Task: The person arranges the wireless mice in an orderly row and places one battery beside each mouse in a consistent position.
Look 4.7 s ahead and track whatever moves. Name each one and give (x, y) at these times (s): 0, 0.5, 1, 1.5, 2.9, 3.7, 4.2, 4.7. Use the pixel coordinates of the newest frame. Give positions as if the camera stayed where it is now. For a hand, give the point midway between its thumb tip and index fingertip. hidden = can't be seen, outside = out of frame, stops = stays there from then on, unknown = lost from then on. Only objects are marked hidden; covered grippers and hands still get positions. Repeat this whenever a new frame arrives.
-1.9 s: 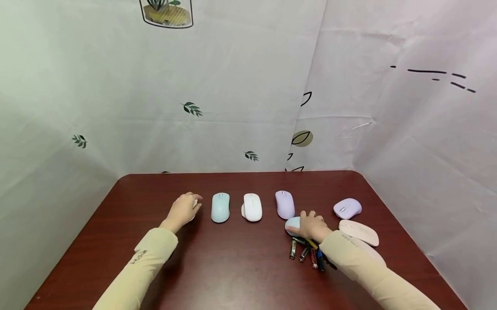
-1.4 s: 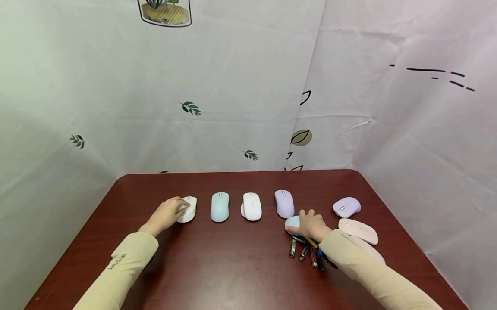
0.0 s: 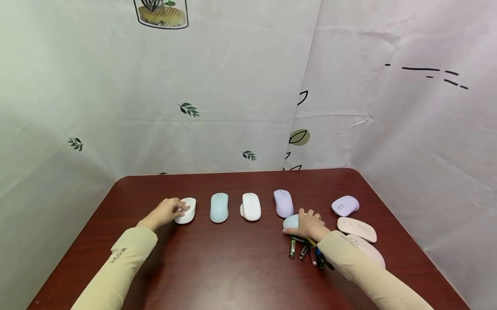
light blue wireless mouse: (297, 225) (298, 221) (274, 211) (229, 230) (176, 261) (175, 261) (178, 258) (178, 258)
right hand: (291, 225) (296, 224) (269, 213) (222, 234) (168, 270) (163, 276) (184, 269) (210, 254)

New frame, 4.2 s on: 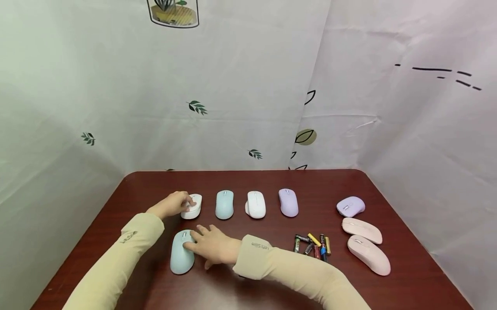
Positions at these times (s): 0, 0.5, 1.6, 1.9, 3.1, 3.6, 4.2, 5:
rounded pink wireless mouse: (369, 255) (369, 255) (369, 255) (369, 255) (367, 256) (353, 248) (319, 238) (268, 228)
left hand: (186, 210) (186, 210) (186, 237) (184, 241) (180, 257) stops
right hand: (190, 263) (216, 249) (291, 227) (319, 225) (355, 255) (340, 243) (305, 231) (252, 222)

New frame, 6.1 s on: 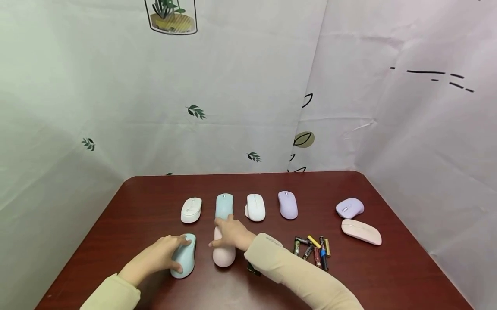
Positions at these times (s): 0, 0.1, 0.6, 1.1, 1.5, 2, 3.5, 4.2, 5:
left hand: (180, 261) (180, 261) (181, 261) (181, 261) (181, 261) (180, 261) (181, 260) (181, 260) (198, 250)
right hand: (207, 238) (207, 238) (207, 243) (206, 245) (207, 245) (206, 243) (314, 211) (349, 233) (352, 235)

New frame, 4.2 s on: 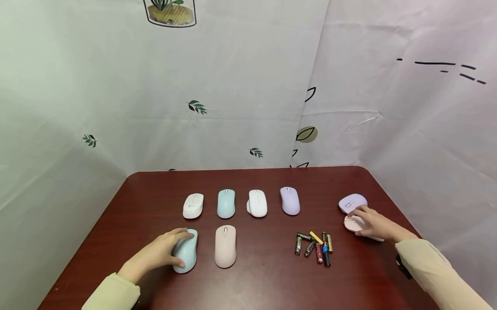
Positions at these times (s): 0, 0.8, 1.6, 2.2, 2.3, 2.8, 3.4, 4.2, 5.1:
flat pink wireless mouse: (364, 228) (363, 228) (342, 224) (307, 231) (304, 232) (280, 247) (263, 250) stops
left hand: (183, 256) (200, 246) (224, 250) (225, 251) stops
right hand: (352, 230) (354, 231) (330, 218) (293, 223) (289, 224) (266, 238) (249, 241) (246, 239) (331, 199)

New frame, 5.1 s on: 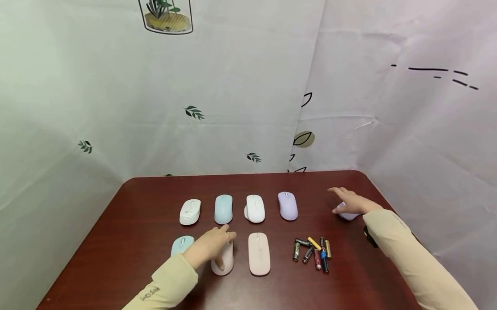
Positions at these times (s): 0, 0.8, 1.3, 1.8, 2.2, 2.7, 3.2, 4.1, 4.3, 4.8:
lavender wireless mouse: (350, 210) (350, 210) (350, 209) (351, 205) (351, 198) (337, 194) (301, 214) (282, 242) (284, 243) (289, 244)
right hand: (329, 204) (348, 211) (349, 212) (347, 209) (347, 197) (331, 182) (292, 201) (269, 231) (270, 231) (275, 232)

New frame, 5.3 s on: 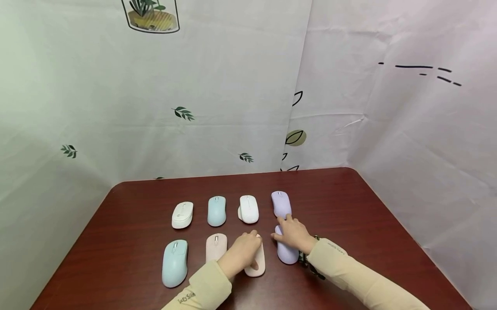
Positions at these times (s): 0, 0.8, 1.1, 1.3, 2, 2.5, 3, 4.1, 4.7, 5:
left hand: (255, 261) (255, 262) (255, 261) (255, 261) (254, 263) (253, 264) (275, 252) (306, 264) (306, 262) (302, 258)
right hand: (272, 233) (276, 233) (276, 233) (275, 233) (290, 227) (305, 227) (317, 219) (328, 212) (321, 213) (316, 211)

